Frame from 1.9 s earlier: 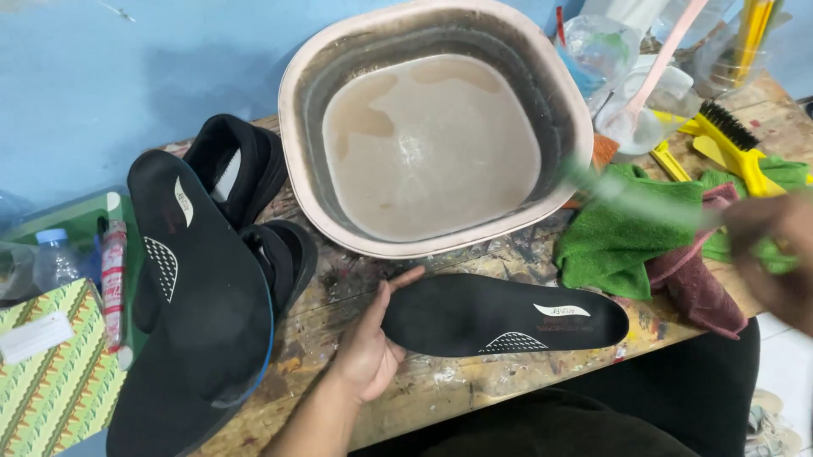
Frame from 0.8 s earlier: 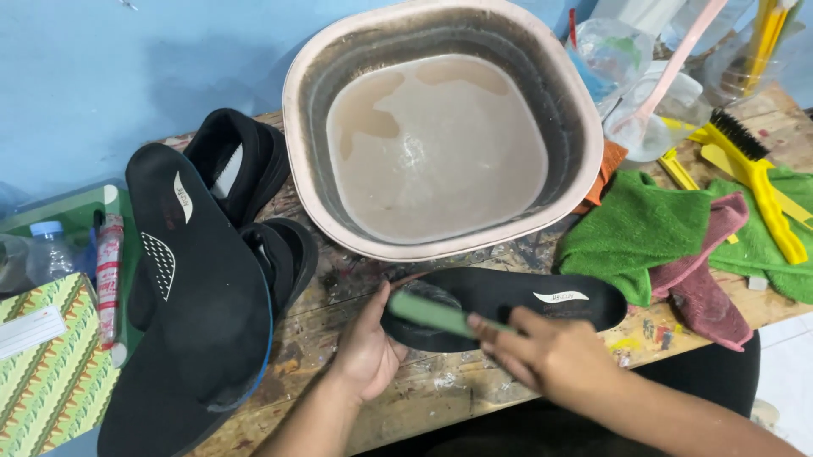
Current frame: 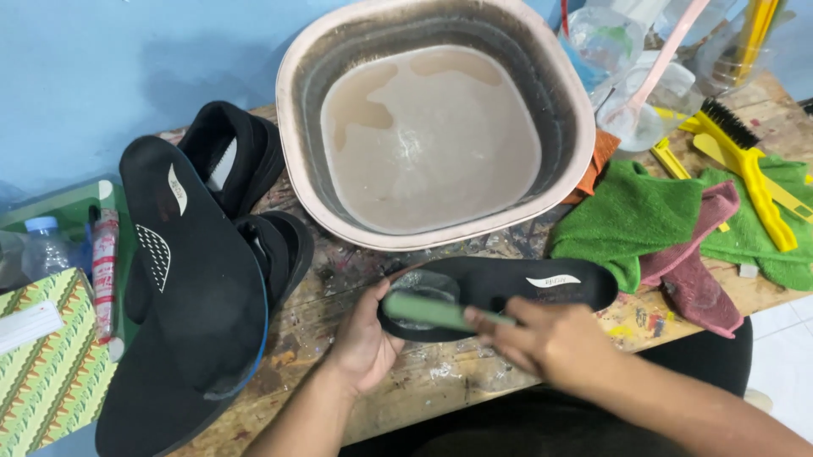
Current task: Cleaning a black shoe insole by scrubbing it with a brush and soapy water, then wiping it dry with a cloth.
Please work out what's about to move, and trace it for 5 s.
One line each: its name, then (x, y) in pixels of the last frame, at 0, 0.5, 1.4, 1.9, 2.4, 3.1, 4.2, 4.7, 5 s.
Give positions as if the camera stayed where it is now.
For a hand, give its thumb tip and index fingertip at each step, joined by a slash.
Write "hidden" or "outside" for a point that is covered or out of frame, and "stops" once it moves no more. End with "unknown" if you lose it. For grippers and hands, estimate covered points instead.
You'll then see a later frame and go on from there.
green long-handled brush: (460, 317) (484, 327) (528, 295) (495, 291) (461, 328) (462, 317) (521, 313) (513, 306) (553, 290)
left hand: (387, 279)/(423, 266) (392, 285)/(424, 274) (395, 285)/(424, 274) (393, 285)/(425, 274) (385, 279)/(422, 268) (355, 273)/(412, 256) (376, 278)/(430, 267) (367, 274)/(425, 263) (367, 276)/(423, 266)
right hand: (495, 340)/(474, 312) (512, 347)/(493, 322) (555, 322)/(540, 292) (519, 319)/(503, 284) (489, 352)/(471, 322) (491, 342)/(471, 311) (549, 338)/(529, 305) (536, 333)/(521, 300) (576, 322)/(568, 287)

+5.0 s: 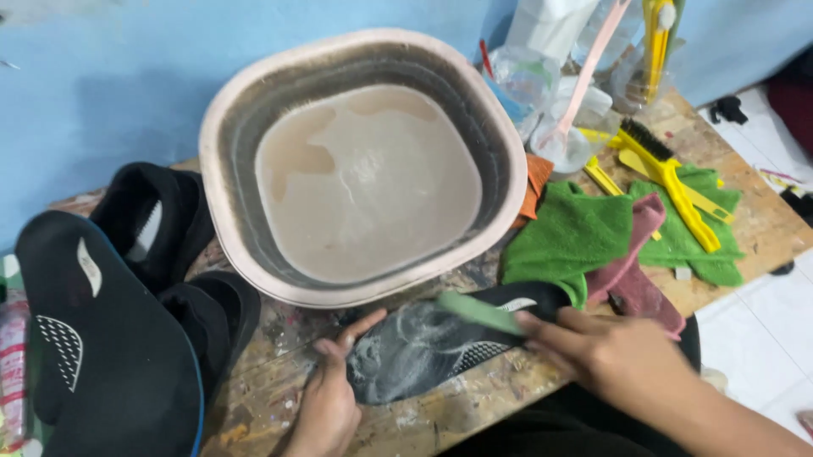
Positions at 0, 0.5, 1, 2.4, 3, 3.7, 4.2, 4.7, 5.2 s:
green long-handled brush: (511, 322) (487, 351) (514, 363) (413, 388) (473, 342) (556, 326) (508, 334) (486, 359) (526, 335)
left hand: (319, 335)/(380, 312) (318, 330)/(381, 309) (317, 332)/(381, 310) (277, 335)/(368, 303) (286, 334)/(389, 314) (304, 331)/(393, 315) (307, 333)/(394, 315) (306, 343)/(381, 313) (314, 342)/(380, 305)
right hand: (536, 353)/(524, 318) (517, 380)/(493, 345) (544, 386)/(516, 357) (453, 394)/(428, 379) (505, 363)/(479, 333) (596, 355)/(572, 322) (535, 367)/(514, 333) (520, 390)/(496, 360) (560, 358)/(531, 326)

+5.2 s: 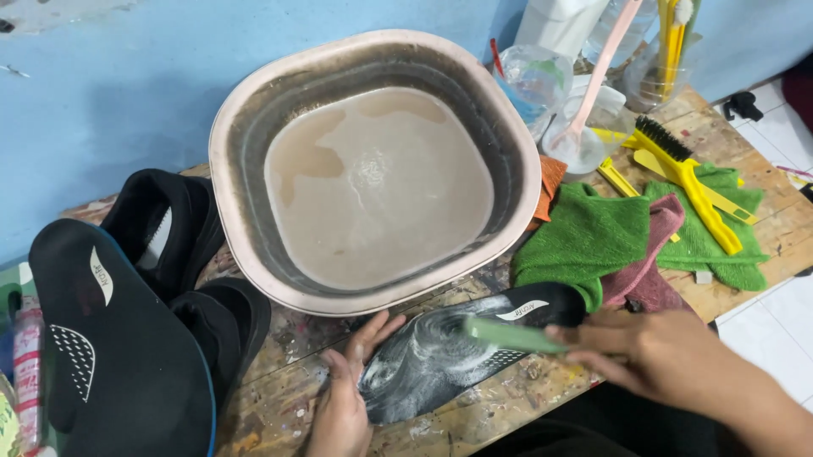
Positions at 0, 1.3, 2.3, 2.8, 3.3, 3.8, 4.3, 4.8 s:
black shoe insole: (470, 347) (480, 350) (480, 350) (480, 350) (480, 350) (480, 350) (471, 364) (397, 425)
green long-handled brush: (540, 341) (585, 70) (585, 96) stops
green microfiber cloth: (583, 240) (583, 240) (583, 240) (743, 369) (641, 399) (604, 340) (579, 351) (553, 450)
left hand: (326, 350)/(390, 311) (327, 387)/(306, 336) (330, 390)/(316, 345) outside/(424, 366) outside/(630, 412) outside/(656, 456) outside/(515, 420) outside/(485, 448)
right hand: (575, 365)/(545, 332) (605, 92)/(600, 71) (622, 267)/(627, 227) (800, 444)/(812, 383) (705, 400)/(658, 368) (600, 284)/(598, 273) (561, 305)/(571, 301) (518, 414)/(518, 415)

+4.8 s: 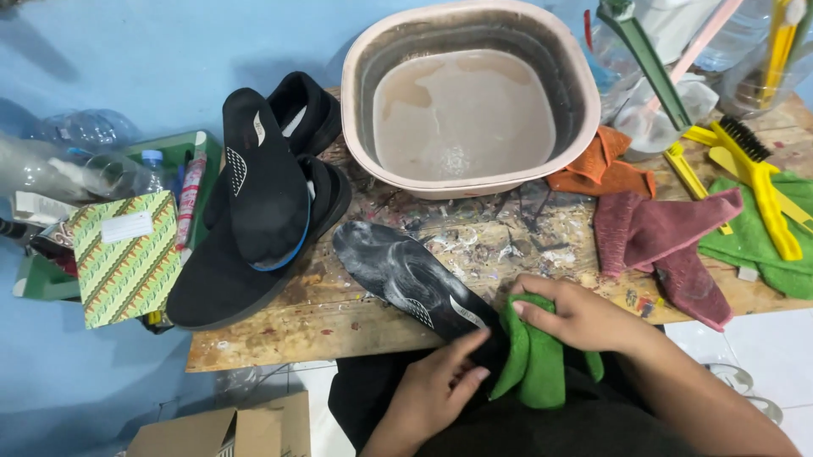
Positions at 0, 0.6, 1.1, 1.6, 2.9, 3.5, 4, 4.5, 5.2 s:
black shoe insole: (419, 284) (461, 294) (454, 289) (451, 301) (497, 302) (492, 297) (479, 300) (456, 279) (469, 272)
green microfiber cloth: (537, 354) (532, 304) (521, 286) (499, 221) (510, 288) (485, 237) (538, 213) (568, 273) (452, 310)
left hand: (480, 372)/(481, 333) (481, 393)/(486, 376) (486, 365)/(490, 376) (474, 375)/(477, 381) (467, 358)/(468, 363) (465, 354)/(466, 359) (435, 360)/(437, 352) (358, 315)/(377, 289) (421, 343)/(379, 271)
right hand: (515, 308)/(516, 314) (547, 347)/(525, 317) (474, 329)/(481, 321) (447, 233)/(444, 225) (543, 336)/(526, 312) (519, 276)/(470, 260) (544, 234)/(530, 203) (574, 269)/(575, 232) (416, 335)/(403, 324)

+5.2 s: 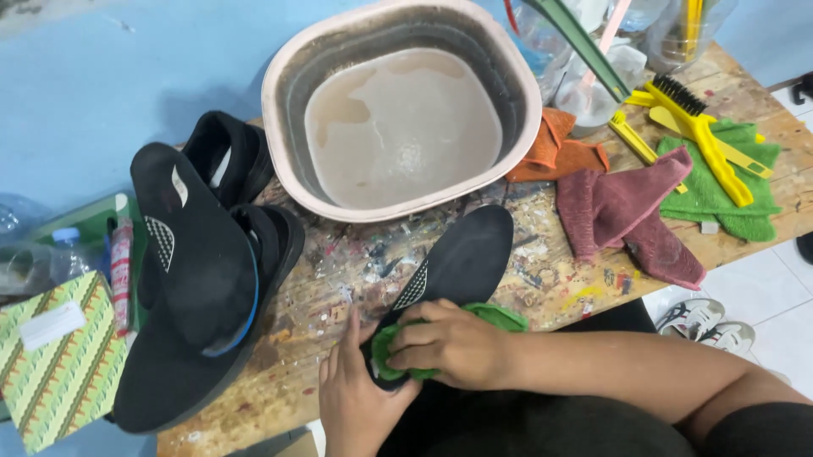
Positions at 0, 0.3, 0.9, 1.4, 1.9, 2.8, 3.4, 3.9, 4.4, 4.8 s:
black shoe insole: (447, 284) (436, 301) (431, 296) (436, 297) (445, 285) (458, 271) (459, 279) (464, 275) (453, 288) (449, 285)
green microfiber cloth: (438, 338) (430, 274) (451, 273) (460, 244) (508, 230) (467, 352) (627, 238) (452, 318) (471, 240) (464, 226)
left hand: (415, 372)/(353, 310) (416, 373)/(345, 311) (414, 365)/(347, 307) (410, 370)/(340, 304) (413, 349)/(360, 287) (422, 337)/(366, 265) (431, 343)/(375, 277) (436, 353)/(366, 287) (428, 350)/(351, 289) (426, 347)/(346, 287)
right hand: (407, 374)/(391, 364) (435, 302)/(420, 292) (479, 296)/(453, 282) (469, 259)/(452, 231) (530, 236)/(512, 215) (476, 359)/(455, 350) (651, 256)/(699, 197) (426, 347)/(407, 335) (476, 263)/(463, 234) (475, 252)/(476, 249)

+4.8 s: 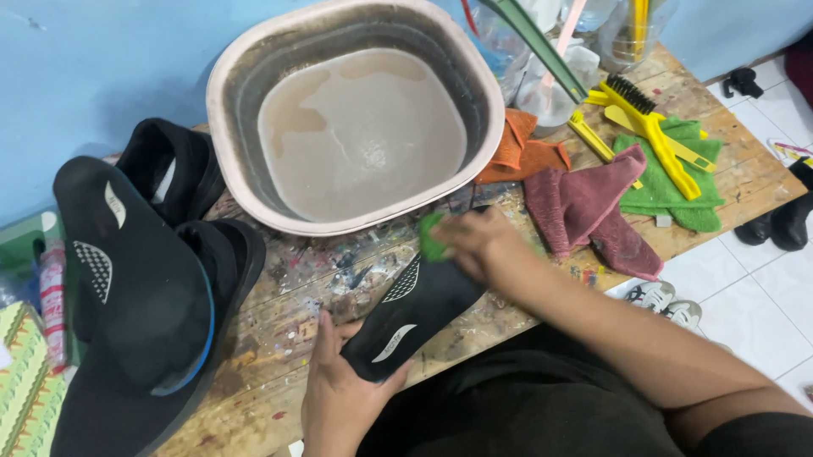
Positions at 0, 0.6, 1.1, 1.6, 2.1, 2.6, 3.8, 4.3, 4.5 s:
black shoe insole: (424, 298) (432, 293) (425, 298) (409, 295) (410, 223) (411, 216) (414, 219) (418, 226) (412, 228)
green microfiber cloth: (436, 236) (417, 299) (539, 215) (509, 239) stops
left hand: (404, 365)/(316, 309) (406, 361)/(322, 311) (399, 369)/(334, 345) (393, 372)/(338, 419) (427, 338)/(374, 288) (421, 300)/(403, 271) (372, 101)/(368, 149) (408, 159)/(385, 113) (381, 108)/(370, 151)
right hand: (449, 264)/(449, 260) (442, 316)/(415, 299) (543, 211)/(544, 189) (496, 320)/(472, 276) (446, 266)/(438, 252) (453, 264)/(440, 223) (443, 264)/(429, 223) stops

